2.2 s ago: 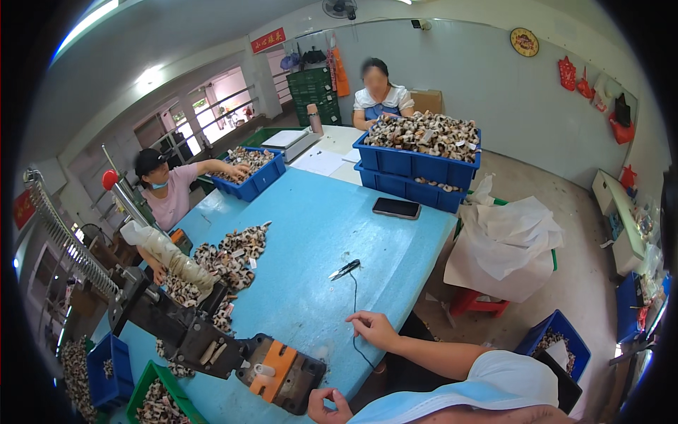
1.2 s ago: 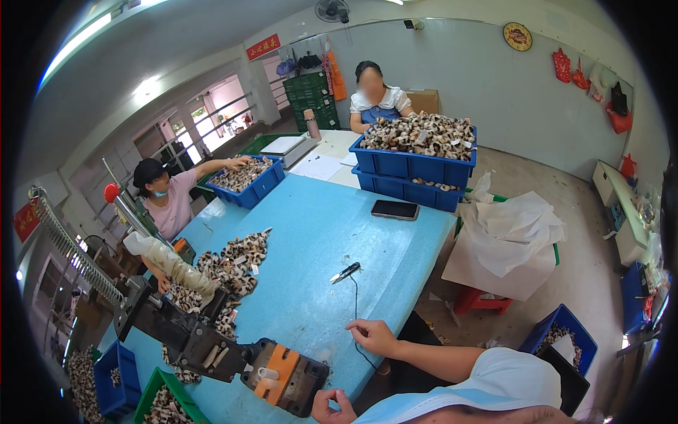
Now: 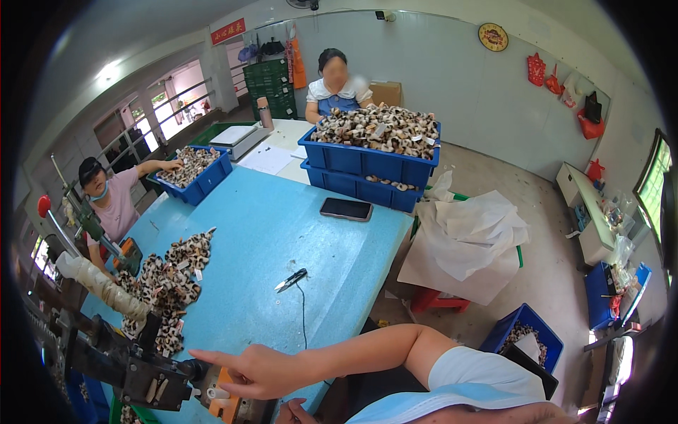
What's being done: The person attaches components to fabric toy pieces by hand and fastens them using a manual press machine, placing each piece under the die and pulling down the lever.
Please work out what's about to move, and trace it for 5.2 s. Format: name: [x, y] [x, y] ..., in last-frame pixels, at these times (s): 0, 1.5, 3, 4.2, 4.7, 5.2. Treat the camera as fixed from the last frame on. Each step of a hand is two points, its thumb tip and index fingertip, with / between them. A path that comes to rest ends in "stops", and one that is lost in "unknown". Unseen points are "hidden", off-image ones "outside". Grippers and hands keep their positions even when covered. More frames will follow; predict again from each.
left hand: [294, 401]/[300, 397] [287, 399]/[297, 404] [282, 395]/[294, 400] outside outside [170, 412]/[166, 409]
right hand: [227, 382]/[194, 340] [309, 264]/[308, 242] [304, 231]/[308, 209] unknown

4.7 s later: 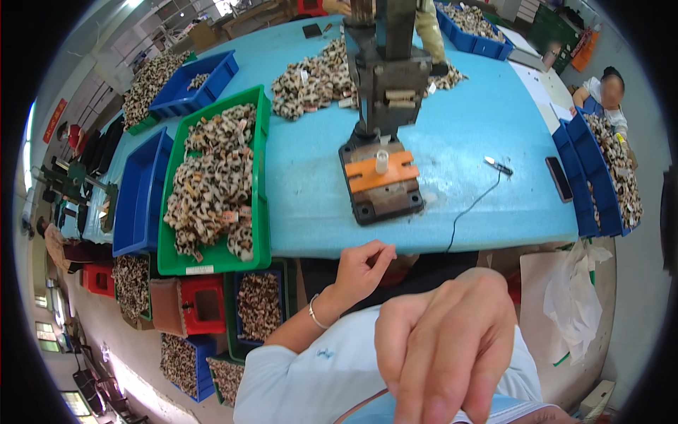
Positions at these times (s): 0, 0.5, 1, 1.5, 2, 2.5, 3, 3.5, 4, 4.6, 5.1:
leopard-print plush fabric piece: hidden hidden hidden hidden [355, 215] [396, 243] [401, 231] [412, 217] [413, 216] [386, 174] [387, 181]
left hand: [392, 249]/[389, 256] [298, 136]/[294, 132] [288, 115]/[274, 117] [281, 109]/[279, 111] [348, 228]/[334, 201] [389, 229]/[388, 220] [385, 214]/[392, 208] [403, 195]/[403, 189] [393, 194]/[404, 193] [379, 161]/[385, 160] [370, 160]/[376, 164]
right hand: [455, 418]/[406, 422] [482, 235]/[454, 215] [475, 219]/[472, 214] [470, 216]/[467, 211] [385, 222]/[385, 204] [389, 240]/[394, 220] [407, 226]/[402, 218] [427, 203]/[412, 198] [423, 194]/[407, 189] [397, 161]/[397, 157] [395, 165]/[396, 162]

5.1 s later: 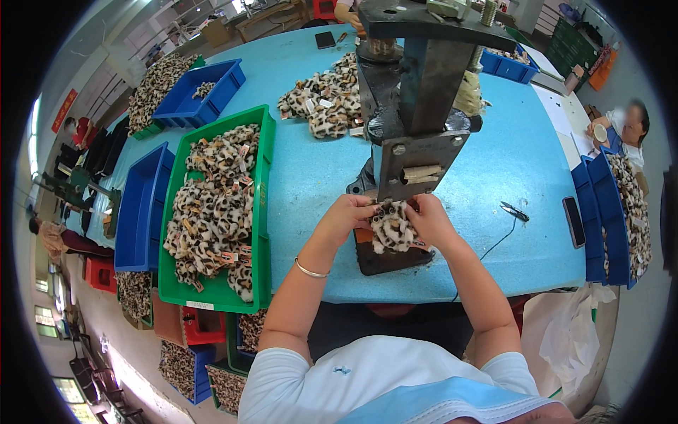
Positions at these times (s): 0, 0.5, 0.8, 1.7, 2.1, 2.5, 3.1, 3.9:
leopard-print plush fabric piece: [393, 227] [394, 228] [396, 226] [395, 224] [394, 226] [397, 227] [398, 225] [407, 225]
tape-wrapped press lever: [469, 90] [469, 90] [469, 90] [469, 90] [469, 90] [469, 90] [469, 90] [553, 184]
left hand: [376, 205]/[382, 209] [396, 220]/[390, 203] [402, 216]/[395, 203] [397, 214]/[387, 202] [400, 221]/[385, 207] [401, 217]/[388, 202] [403, 214]/[390, 204] [409, 210]/[398, 201]
right hand: [402, 208]/[405, 204] [403, 205]/[404, 205] [402, 202]/[401, 203] [398, 203]/[398, 202] [401, 212]/[401, 204] [399, 202]/[398, 204] [425, 180]/[421, 179] [649, 255]/[620, 242]

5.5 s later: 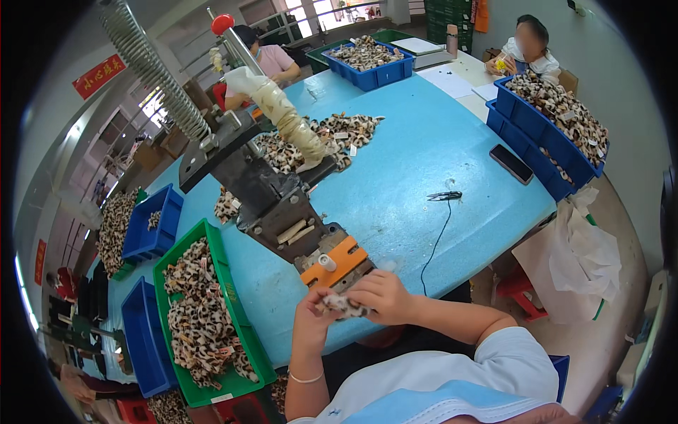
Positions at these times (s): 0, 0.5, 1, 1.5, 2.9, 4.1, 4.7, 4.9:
leopard-print plush fabric piece: [344, 305] [345, 314] [348, 315] [333, 269] [338, 263] [344, 262] [349, 287] [351, 311]
left hand: [345, 311]/[333, 297] [343, 313]/[329, 308] [346, 319]/[334, 308] [333, 274]/[323, 268] [336, 264]/[333, 256] [314, 265]/[308, 256] [332, 285]/[334, 284] [329, 297]/[333, 297]
right hand: [361, 305]/[350, 298] [350, 322]/[345, 304] [360, 321]/[352, 308] [341, 266]/[338, 256] [333, 237]/[328, 227] [362, 203]/[362, 191] [344, 303]/[340, 282] [353, 314]/[348, 301]

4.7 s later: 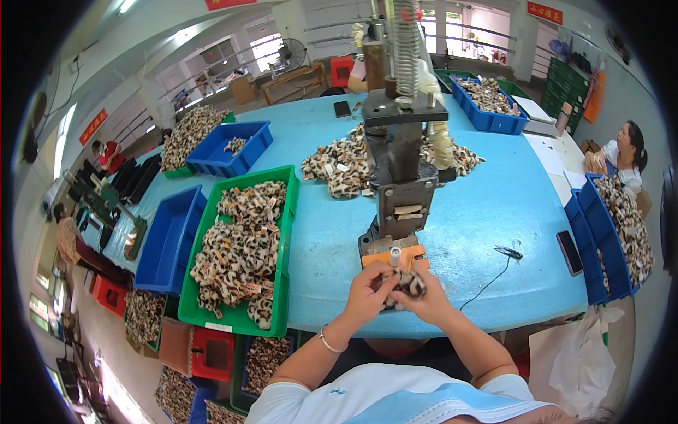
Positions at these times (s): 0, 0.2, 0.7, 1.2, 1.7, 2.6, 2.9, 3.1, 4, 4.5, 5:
leopard-print plush fabric piece: [405, 285] [398, 306] [402, 301] [402, 304] [399, 300] [391, 289] [391, 297] [391, 293] [405, 268] stops
left hand: [393, 276]/[393, 277] [386, 285]/[390, 287] [399, 281]/[396, 286] [392, 283]/[393, 286] [395, 313]/[394, 293] [391, 290]/[388, 276] [389, 303]/[385, 292] [393, 302]/[386, 290] [391, 250]/[389, 242] [387, 256]/[390, 252] [401, 263]/[395, 250]
right hand: [393, 297]/[399, 277] [397, 310]/[401, 296] [394, 312]/[404, 296] [398, 312]/[403, 295] [404, 302]/[406, 289] [398, 295]/[399, 281] [397, 301]/[397, 288] [396, 297]/[399, 284] [403, 254]/[402, 251] [407, 256]/[407, 249] [396, 249]/[400, 246]

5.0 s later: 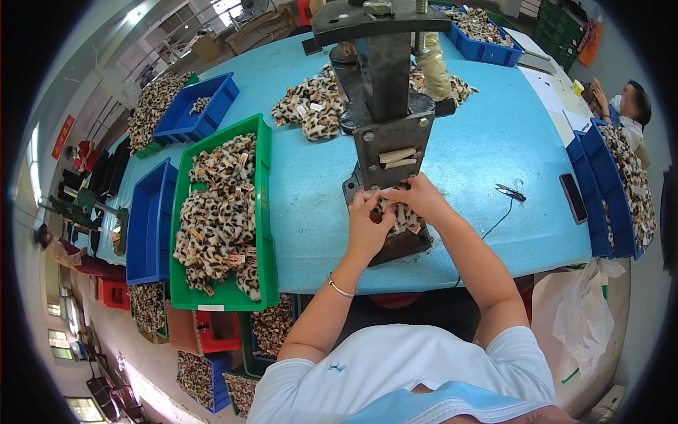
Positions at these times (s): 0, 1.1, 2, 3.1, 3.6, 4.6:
leopard-print plush fabric piece: [400, 214] [400, 202] [233, 254] hidden hidden hidden
leopard-print plush fabric piece: hidden hidden hidden [442, 112] [436, 259] [396, 267]
left hand: [392, 209]/[384, 194] [395, 204]/[386, 187] [223, 261]/[224, 243] [337, 263]/[338, 256] [436, 260]/[433, 249] [387, 245]/[401, 244]
right hand: [385, 194]/[389, 190] outside [420, 235]/[415, 228] [434, 118]/[437, 126] [449, 260]/[441, 264] [405, 252]/[401, 250]

